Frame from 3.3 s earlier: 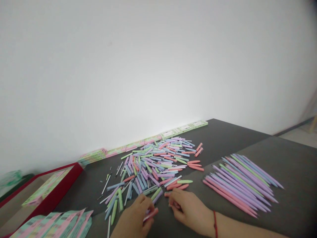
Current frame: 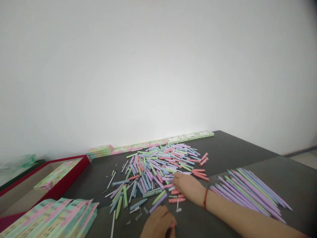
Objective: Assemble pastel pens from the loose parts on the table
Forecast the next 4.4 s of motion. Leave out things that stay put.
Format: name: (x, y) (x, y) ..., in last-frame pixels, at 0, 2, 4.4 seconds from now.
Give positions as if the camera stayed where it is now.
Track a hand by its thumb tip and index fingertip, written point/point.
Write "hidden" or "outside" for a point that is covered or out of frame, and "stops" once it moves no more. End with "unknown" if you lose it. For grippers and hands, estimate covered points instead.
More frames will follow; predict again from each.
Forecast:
white ink refill: hidden (164, 198) (171, 205)
left hand: (166, 232)/(174, 231) (170, 206)/(175, 213) (166, 223)/(170, 215)
right hand: (177, 187)/(175, 189) (165, 196)/(167, 198) (180, 209)/(178, 214)

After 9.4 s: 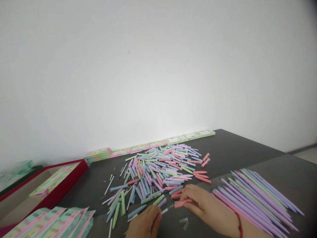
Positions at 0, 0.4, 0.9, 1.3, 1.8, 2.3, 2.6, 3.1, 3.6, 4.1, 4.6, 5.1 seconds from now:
pink pen barrel: hidden hidden hidden hidden (171, 226) (171, 223) (171, 225) (171, 227) (172, 230) (174, 235) outside (220, 209)
pink pen end piece: (183, 203) (182, 203) (179, 218) (181, 220) (179, 222) (181, 222) (181, 223) (182, 224) (180, 229) (182, 236) outside (240, 225)
right hand: (184, 203)/(180, 207) (183, 204)/(178, 209) (175, 220)/(175, 226) (175, 220)/(175, 227) (174, 222)/(176, 232) (179, 215)/(186, 231) (179, 220)/(184, 235) (179, 226)/(181, 230) (179, 224)/(184, 237) (180, 230)/outside (177, 235)/outside (250, 233)/outside

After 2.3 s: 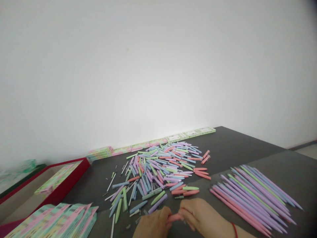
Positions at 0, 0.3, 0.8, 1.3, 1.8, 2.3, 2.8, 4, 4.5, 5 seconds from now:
pink pen barrel: (172, 218) (171, 220) (171, 222) (172, 225) (175, 229) (176, 234) (220, 204) (224, 201) stops
pink pen end piece: (181, 217) (181, 218) (182, 218) (180, 223) (182, 230) (184, 236) (239, 219) (250, 223) stops
left hand: (168, 220)/(169, 221) (165, 224)/(169, 219) (167, 222)/(169, 218) (168, 225)/(170, 218) (168, 228)/(174, 212) (171, 227)/(175, 221) (154, 214)/(162, 215) (169, 229)/(176, 232) (188, 224)/(191, 225) (137, 232)/(139, 235)
right hand: (180, 210)/(186, 225) (179, 215)/(184, 229) (179, 221)/(181, 224) (179, 219)/(185, 232) (180, 224)/outside (177, 229)/outside (249, 227)/(250, 233) (243, 237)/(235, 237) unknown

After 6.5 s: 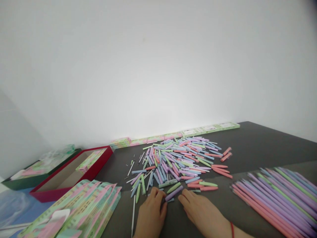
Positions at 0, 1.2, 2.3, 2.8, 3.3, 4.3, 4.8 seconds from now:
purple pen barrel: (174, 193) (174, 193) (177, 192) (177, 189) (173, 201) (188, 207) (188, 206)
white ink refill: (133, 216) (133, 216) (170, 183) (168, 186) stops
left hand: (162, 204)/(166, 199) (122, 218)/(128, 219) (168, 202)/(170, 201) (174, 204)/(175, 205) (182, 207)/(180, 205) (184, 216)/(190, 210) (180, 215)/(184, 217)
right hand: (192, 206)/(180, 204) (193, 202)/(179, 199) (194, 191)/(188, 192) unknown

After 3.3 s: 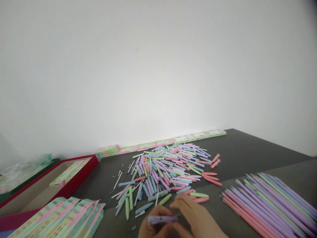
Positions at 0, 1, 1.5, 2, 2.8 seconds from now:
purple pen barrel: (162, 219) (181, 224) (179, 225) (170, 211) (179, 225)
left hand: (173, 223)/(171, 221) (176, 233)/(182, 226) (171, 232)/(175, 234) (163, 222)/(169, 223) (169, 234)/(174, 224)

